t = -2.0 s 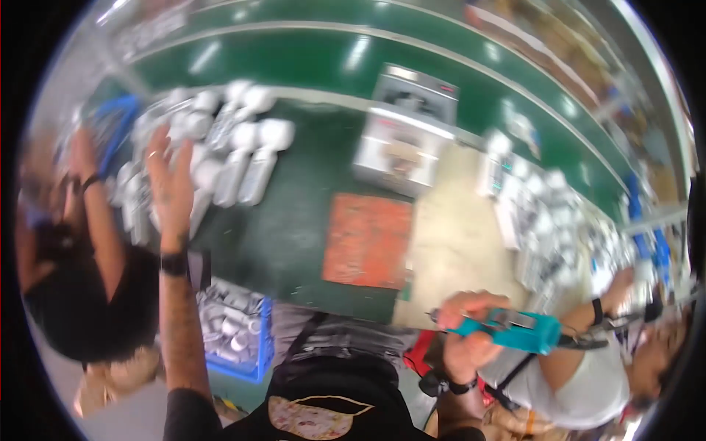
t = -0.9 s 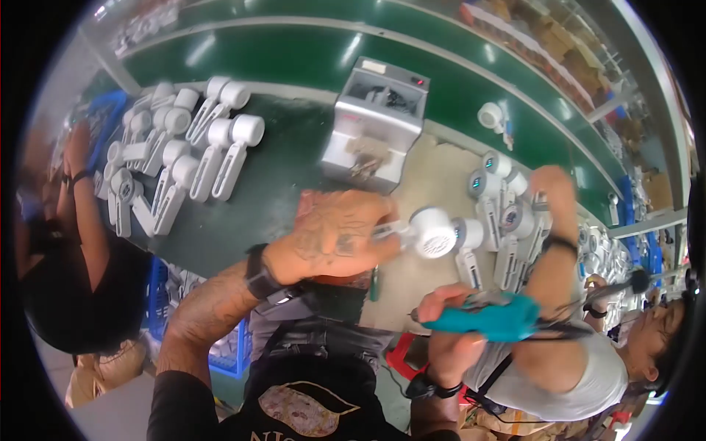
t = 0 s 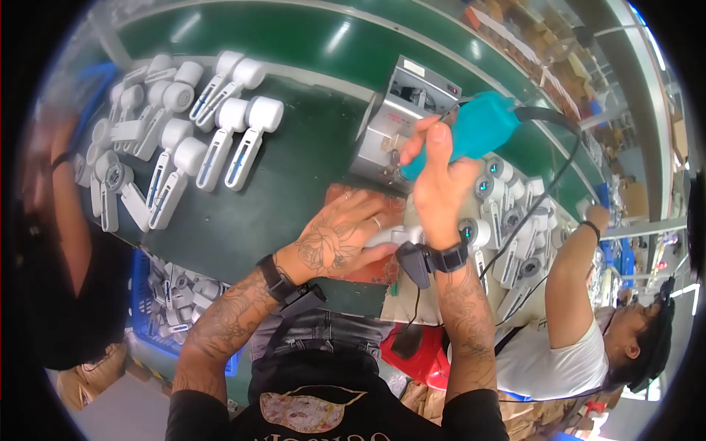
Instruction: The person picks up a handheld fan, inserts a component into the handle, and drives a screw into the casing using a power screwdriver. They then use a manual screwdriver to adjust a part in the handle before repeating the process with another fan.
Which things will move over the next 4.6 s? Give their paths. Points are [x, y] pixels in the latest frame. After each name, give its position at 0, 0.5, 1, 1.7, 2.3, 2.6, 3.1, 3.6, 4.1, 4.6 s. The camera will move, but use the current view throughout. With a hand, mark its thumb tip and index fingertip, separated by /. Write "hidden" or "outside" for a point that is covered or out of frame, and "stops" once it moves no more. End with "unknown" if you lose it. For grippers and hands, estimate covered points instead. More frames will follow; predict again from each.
teal power screwdriver: [466, 132] [493, 210] [483, 201] [497, 185] [498, 241] [488, 241] [487, 241] [497, 326] [508, 359] [520, 305]
white handheld fan: [397, 237] [401, 240] [398, 240] [400, 238] [397, 239] [396, 239] [397, 246] [130, 90] [152, 64] [152, 64]
white handheld fan: [477, 245] [477, 245] [477, 245] [477, 245] [477, 245] [477, 245] [477, 245] [477, 245] [475, 248] [414, 240]
left hand: [389, 247]/[396, 221] [389, 251]/[395, 221] [390, 249]/[394, 219] [386, 243]/[395, 220] [387, 246]/[393, 220] [385, 248]/[394, 220] [376, 265]/[397, 235] [142, 128]/[130, 105] [475, 288]/[482, 261] [398, 248]/[411, 223]
right hand: [442, 125]/[425, 131] [478, 202]/[453, 190] [461, 193]/[439, 190] [478, 169]/[447, 163] [482, 238]/[457, 213] [474, 240]/[447, 219] [480, 240]/[450, 226] [490, 339]/[457, 303] [493, 374]/[469, 331] [512, 317]/[483, 275]

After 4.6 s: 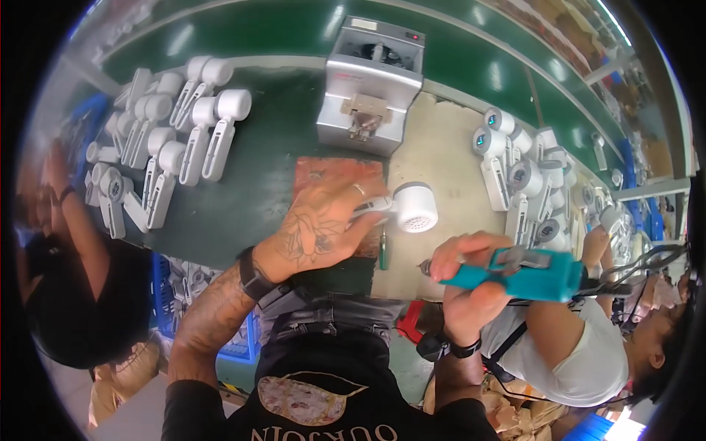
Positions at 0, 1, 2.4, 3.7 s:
teal power screwdriver: [513, 275] [455, 132] [437, 90] [499, 296]
white handheld fan: [394, 206] [357, 199] [353, 202] [303, 210]
left hand: [373, 216]/[382, 187] [369, 217]/[371, 187] [359, 206]/[365, 185] [323, 231]/[316, 195]
right hand: [496, 292]/[466, 238] [412, 120]/[400, 119] [389, 77]/[376, 95] [522, 322]/[477, 267]

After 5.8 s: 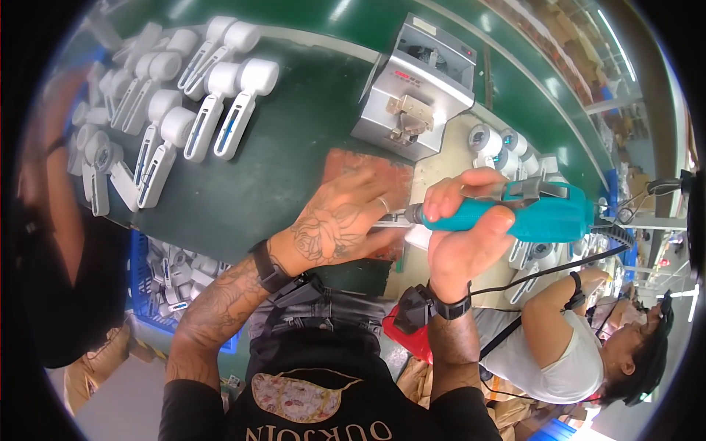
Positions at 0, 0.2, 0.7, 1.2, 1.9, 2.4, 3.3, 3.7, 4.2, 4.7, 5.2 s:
teal power screwdriver: [513, 213] [510, 218] [515, 220] [529, 159] [526, 177] [501, 171] [507, 126] [513, 204] [504, 204] [517, 320] [506, 332]
white handheld fan: [402, 224] [402, 224] [402, 228] [409, 212] [409, 212] [402, 212] [403, 210] [401, 210] [398, 212] [137, 108] [119, 93]
white handheld fan: [483, 152] [483, 152] [483, 152] [483, 152] [483, 152] [483, 152] [483, 152] [483, 152] [483, 152] [483, 152] [494, 163]
left hand: [391, 232]/[396, 202] [391, 228]/[387, 213] [388, 237]/[388, 210] [393, 220]/[400, 194] [396, 224]/[402, 196] [392, 227]/[397, 197] [388, 216]/[396, 194] [388, 221]/[395, 194] [389, 222]/[403, 190] [143, 140]/[128, 120] [492, 193]/[492, 166]
right hand: [512, 223]/[464, 170] [503, 229]/[458, 169] [502, 233]/[458, 173] [526, 139]/[473, 115] [507, 157]/[470, 142] [469, 167]/[447, 163] [476, 103]/[445, 112] [492, 198]/[463, 176] [471, 205]/[453, 192] [505, 334]/[477, 291] [484, 350]/[465, 295]

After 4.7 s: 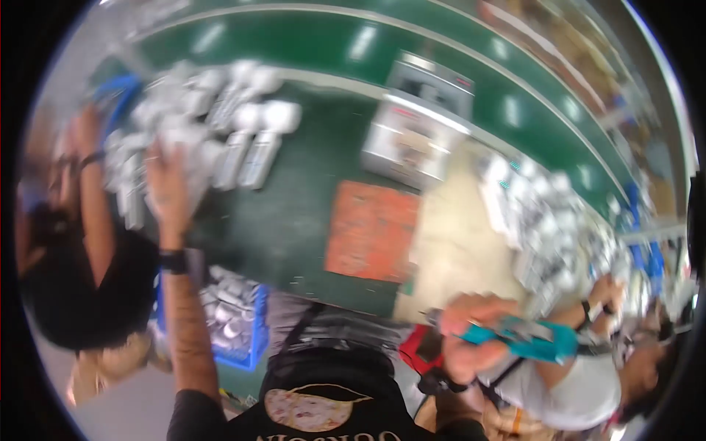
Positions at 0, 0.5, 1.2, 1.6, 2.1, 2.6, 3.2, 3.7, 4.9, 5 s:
teal power screwdriver: [516, 336] [519, 351] [536, 280] [480, 107] [485, 145] [482, 181] [487, 146] [487, 165] [492, 192] [492, 192]
white handheld fan: [176, 135] [160, 120] stops
white handheld fan: [495, 190] [503, 187] [420, 239] [407, 224] [408, 224] [408, 228] [408, 224] [408, 226] [393, 240] [392, 245]
left hand: [182, 164]/[169, 144] [504, 218]/[504, 191] [403, 246]/[409, 223] [402, 242]/[411, 204] [403, 243]/[415, 207] [401, 243]/[412, 206] [403, 244]/[411, 209] [401, 237]/[410, 205] [382, 272]/[394, 230] [381, 271]/[392, 228]
right hand: [501, 349]/[478, 309] [480, 365]/[469, 314] [540, 298]/[501, 248] [464, 90]/[444, 94] [467, 134]/[450, 139] [466, 177]/[451, 175] [477, 130]/[456, 135] [467, 149]/[448, 156] [411, 280]/[416, 256] [408, 268]/[412, 252]

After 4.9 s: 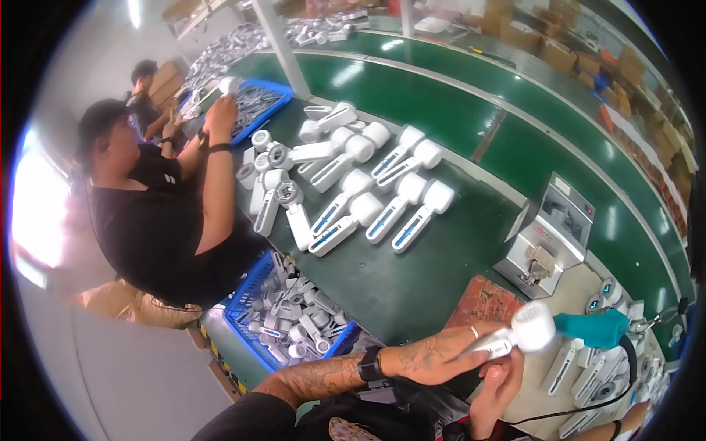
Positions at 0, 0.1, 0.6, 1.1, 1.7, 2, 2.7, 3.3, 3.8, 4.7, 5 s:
green-handled manual screwdriver: hidden hidden hidden [497, 373] [514, 412] [507, 382] [477, 358] [471, 351] [467, 347] stops
white handheld fan: [511, 336] [510, 340] [494, 323] [448, 267] [453, 273] [454, 272] [453, 270] [458, 275] stops
left hand: [482, 357]/[503, 327] [483, 357]/[503, 324] [467, 339]/[485, 309] [427, 288]/[437, 265] [433, 293]/[441, 270] [435, 291]/[441, 267] [433, 289]/[439, 267] [437, 296]/[443, 273] stops
right hand: [498, 370]/[507, 351] [498, 360]/[503, 347] [494, 366]/[500, 354] [480, 386]/[506, 365] [516, 424]/[520, 417] [507, 384]/[503, 373] [471, 368]/[484, 353] [463, 357]/[474, 345] [464, 352]/[468, 341] [455, 354]/[467, 341] [456, 348]/[465, 338]

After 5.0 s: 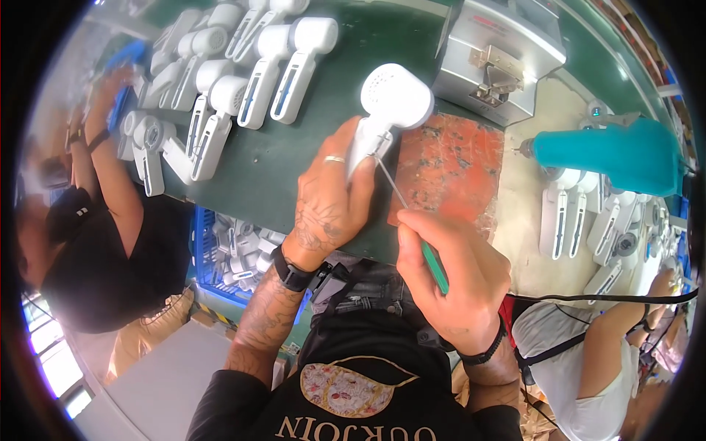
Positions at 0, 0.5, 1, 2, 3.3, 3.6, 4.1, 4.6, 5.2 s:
green-handled manual screwdriver: [418, 233] [427, 241] [421, 243] [434, 233] [445, 229] [446, 223] [464, 185] [460, 218] [459, 205]
white handheld fan: [382, 120] hidden hidden [383, 122] [383, 125] [384, 124] [383, 124] [386, 141] [383, 127]
right hand: [411, 232]/[415, 214] [419, 242]/[422, 223] [411, 247]/[421, 224] [425, 233]/[428, 216] [430, 234]/[439, 214] [441, 224]/[438, 208] [454, 182]/[444, 176] [457, 219]/[456, 211] [453, 207]/[457, 197]

